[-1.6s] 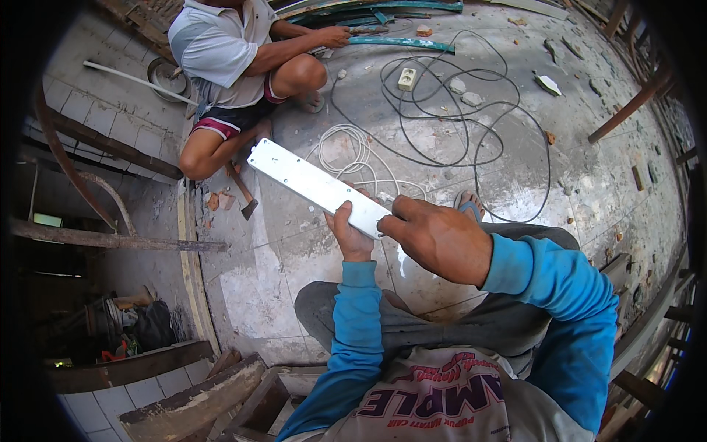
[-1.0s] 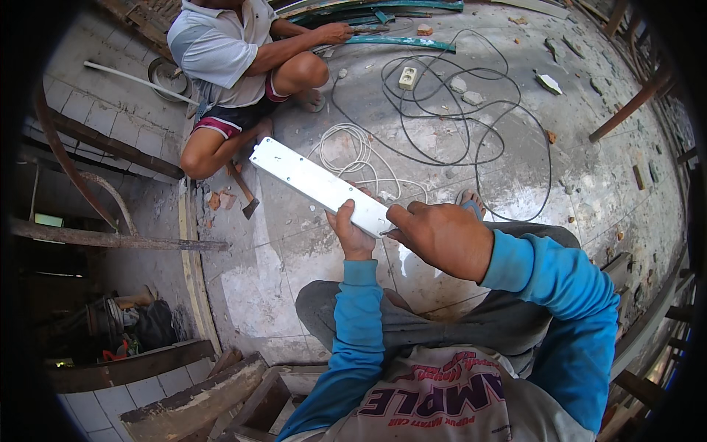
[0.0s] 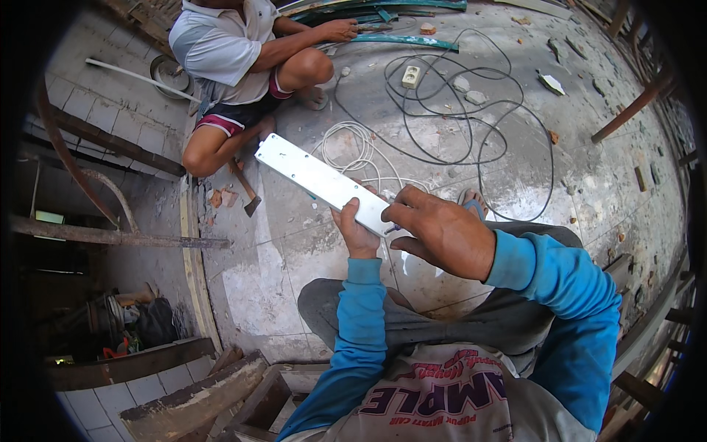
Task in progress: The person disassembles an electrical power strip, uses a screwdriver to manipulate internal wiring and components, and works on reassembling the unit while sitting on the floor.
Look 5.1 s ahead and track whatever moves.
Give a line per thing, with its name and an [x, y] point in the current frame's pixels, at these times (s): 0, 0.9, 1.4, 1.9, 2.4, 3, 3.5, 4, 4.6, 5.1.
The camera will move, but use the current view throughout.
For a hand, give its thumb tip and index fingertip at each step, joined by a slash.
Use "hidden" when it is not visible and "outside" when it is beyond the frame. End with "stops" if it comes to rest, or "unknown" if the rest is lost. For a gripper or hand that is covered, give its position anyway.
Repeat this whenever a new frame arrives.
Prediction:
white power strip body: [326, 185] [334, 184] [355, 180] [420, 199] [432, 199] [427, 198] [410, 195] [344, 199] [320, 207] [326, 203]
white power strip back cover: [326, 183] [335, 183] [359, 177] [426, 194] [439, 195] [442, 192] [444, 200] [458, 188] [426, 221] hidden
purple-handled screwdriver: [394, 229] [397, 195] [401, 164] [412, 166] [425, 162] [430, 162] [435, 161] [442, 152] [412, 199] hidden
left hand: [354, 200]/[353, 181] [321, 206]/[356, 179] [348, 200]/[380, 181] [414, 214]/[421, 192] [423, 211]/[437, 196] [421, 209]/[432, 195] [393, 201]/[431, 186] [323, 208]/[356, 189] [294, 220]/[324, 196] [306, 216]/[333, 186]
right hand: [398, 238]/[392, 216] [409, 209]/[407, 194] [423, 178]/[416, 156] [404, 201]/[434, 173] [420, 193]/[447, 177] [422, 193]/[449, 173] [427, 196]/[443, 186] [437, 178]/[460, 178] [407, 219]/[430, 204] [402, 255]/[415, 240]

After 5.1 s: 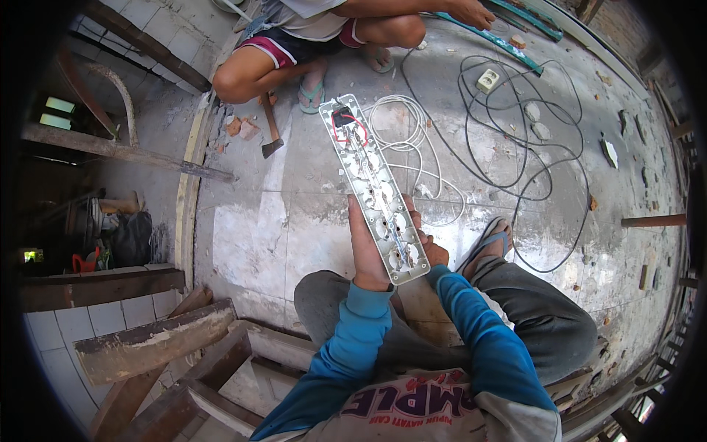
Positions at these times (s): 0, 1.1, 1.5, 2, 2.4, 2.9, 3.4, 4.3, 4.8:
white power strip body: [374, 190] [457, 287] [446, 317] [443, 316] [432, 314] [434, 319] [435, 318] [432, 318] [425, 317]
purple-handled screwdriver: hidden [501, 181] [505, 238] [498, 256] [479, 267] [489, 241] [478, 237] [475, 237] [450, 199]
left hand: [347, 198]/[389, 172] [430, 286]/[473, 279] [420, 260]/[464, 262] [421, 263]/[448, 246] [404, 252]/[422, 235] [419, 242]/[440, 235] [436, 245]/[445, 236] [423, 239]/[438, 242] [413, 251]/[420, 245]
right hand: [411, 254]/[429, 244] [466, 183]/[486, 211] [469, 241]/[470, 236] [479, 251]/[485, 241] [467, 269]/[469, 260] [464, 244]/[466, 239] [462, 238]/[468, 233] [453, 243]/[459, 236] [449, 207]/[459, 208]

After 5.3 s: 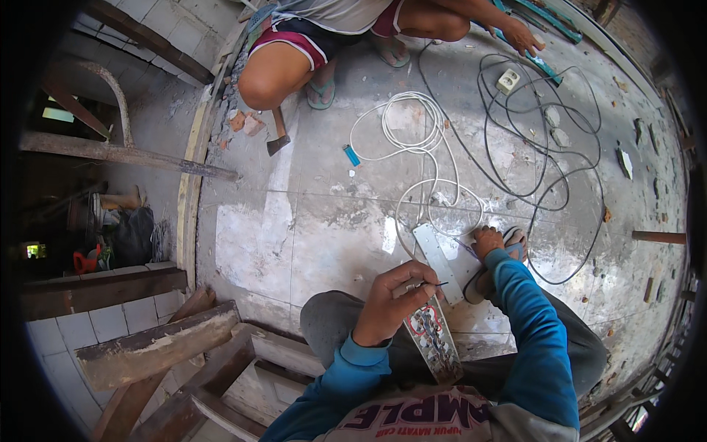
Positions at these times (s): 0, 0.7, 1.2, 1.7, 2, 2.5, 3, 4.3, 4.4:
white power strip body: [431, 334] [426, 302] [424, 317] [421, 316] [433, 321] [450, 335] stops
blue lighter: [351, 155] [351, 155] [363, 165] [379, 174] [430, 176] [503, 272] [497, 271] [492, 282] [493, 283]
left hand: [431, 290]/[434, 283] [417, 280]/[421, 275] [405, 271]/[411, 265] [399, 253]/[407, 258] [406, 244]/[426, 259] [443, 249]/[457, 265] [452, 257]/[460, 263] [458, 272]/[459, 265] [458, 271]/[459, 265]
right hand: [471, 239]/[476, 234] [359, 172]/[356, 166] [370, 182]/[366, 172] [383, 183]/[383, 177] [417, 189]/[415, 180] [473, 274]/[475, 263] [477, 267]/[481, 262] [481, 263]/[472, 260] [480, 262]/[471, 261]

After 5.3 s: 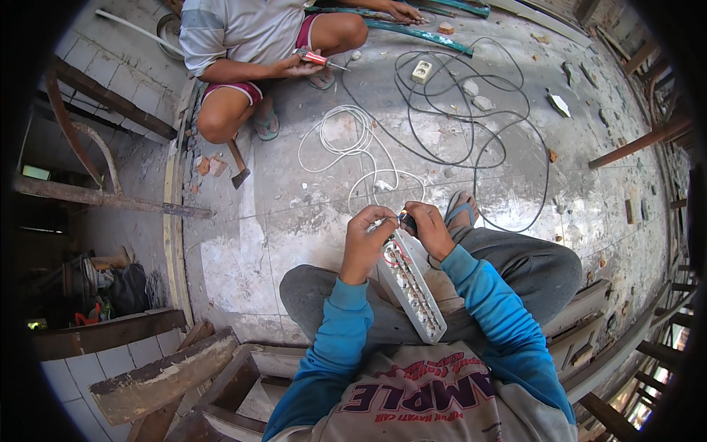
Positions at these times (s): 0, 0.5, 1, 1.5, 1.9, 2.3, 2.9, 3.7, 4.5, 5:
blue lighter: [408, 222] [408, 222] [408, 222] [408, 222] [408, 222] [407, 222] [423, 211] [464, 180] [421, 217] [436, 208]
right hand: [410, 205]/[404, 222] [410, 205]/[402, 221] [410, 205]/[402, 221] [410, 204]/[404, 222] [411, 204]/[403, 220] [410, 206]/[402, 221] [404, 216]/[402, 205] [446, 174]/[454, 173] [398, 224]/[399, 213] [407, 209]/[411, 208]

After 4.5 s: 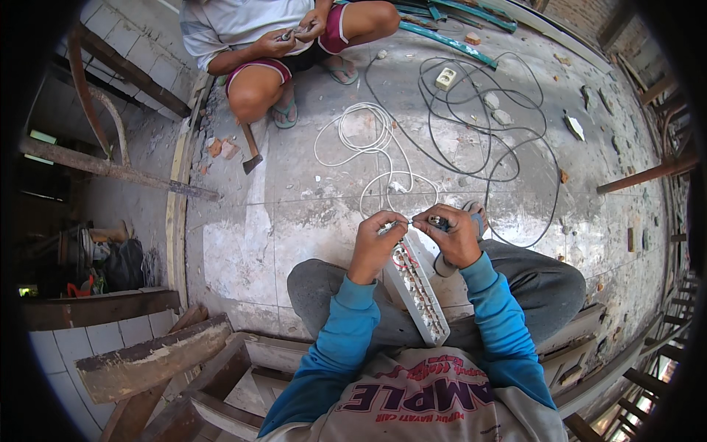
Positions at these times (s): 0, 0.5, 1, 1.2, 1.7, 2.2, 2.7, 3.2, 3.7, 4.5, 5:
blue lighter: [439, 222] [453, 215] [440, 223] [442, 221] [452, 213] [449, 215] [437, 226] [427, 227] stops
left hand: [404, 227]/[406, 225] [403, 225]/[406, 224] [406, 226]/[408, 221] [408, 226]/[410, 221] [414, 225]/[417, 217] [412, 224]/[417, 218] [407, 221]/[411, 219] stops
right hand: [415, 227]/[417, 217] [425, 213]/[429, 213] [418, 224]/[421, 223] [418, 218]/[420, 221] [427, 206]/[428, 212] [424, 208]/[424, 212] [437, 207]/[426, 207] [424, 207]/[417, 224] stops

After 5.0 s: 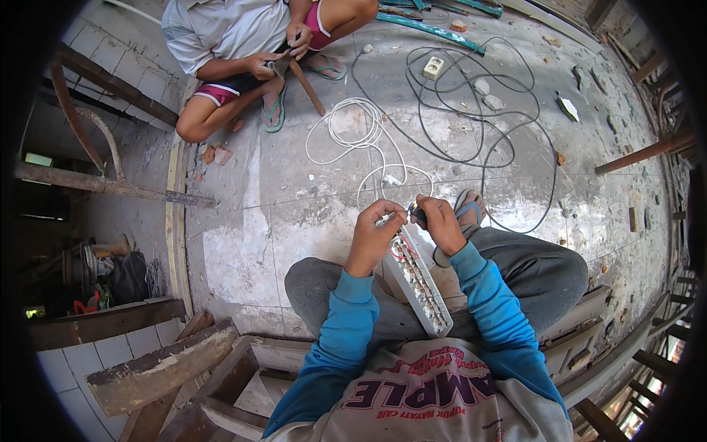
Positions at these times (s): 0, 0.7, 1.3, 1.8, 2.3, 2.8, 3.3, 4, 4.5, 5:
white power strip body: [418, 280] [416, 280] [417, 281] [411, 279] [395, 271] [397, 271] [412, 282] stops
blue lighter: [418, 215] [443, 203] [480, 174] [392, 184] [352, 184] [341, 182] stops
left hand: [402, 216]/[404, 214] [403, 215]/[405, 214] [400, 219]/[401, 217] [399, 223]/[399, 218] [388, 230]/[390, 225] [383, 225]/[384, 223] [394, 221]/[398, 217] [396, 218]/[398, 216] stops
right hand: [422, 197]/[414, 217] [427, 206]/[422, 187] [469, 171]/[477, 165] [384, 187]/[391, 187] [350, 190]/[353, 181] [383, 171]/[376, 166] [425, 221]/[403, 209] [410, 205]/[419, 201] [421, 215]/[419, 185] [418, 218]/[423, 212]

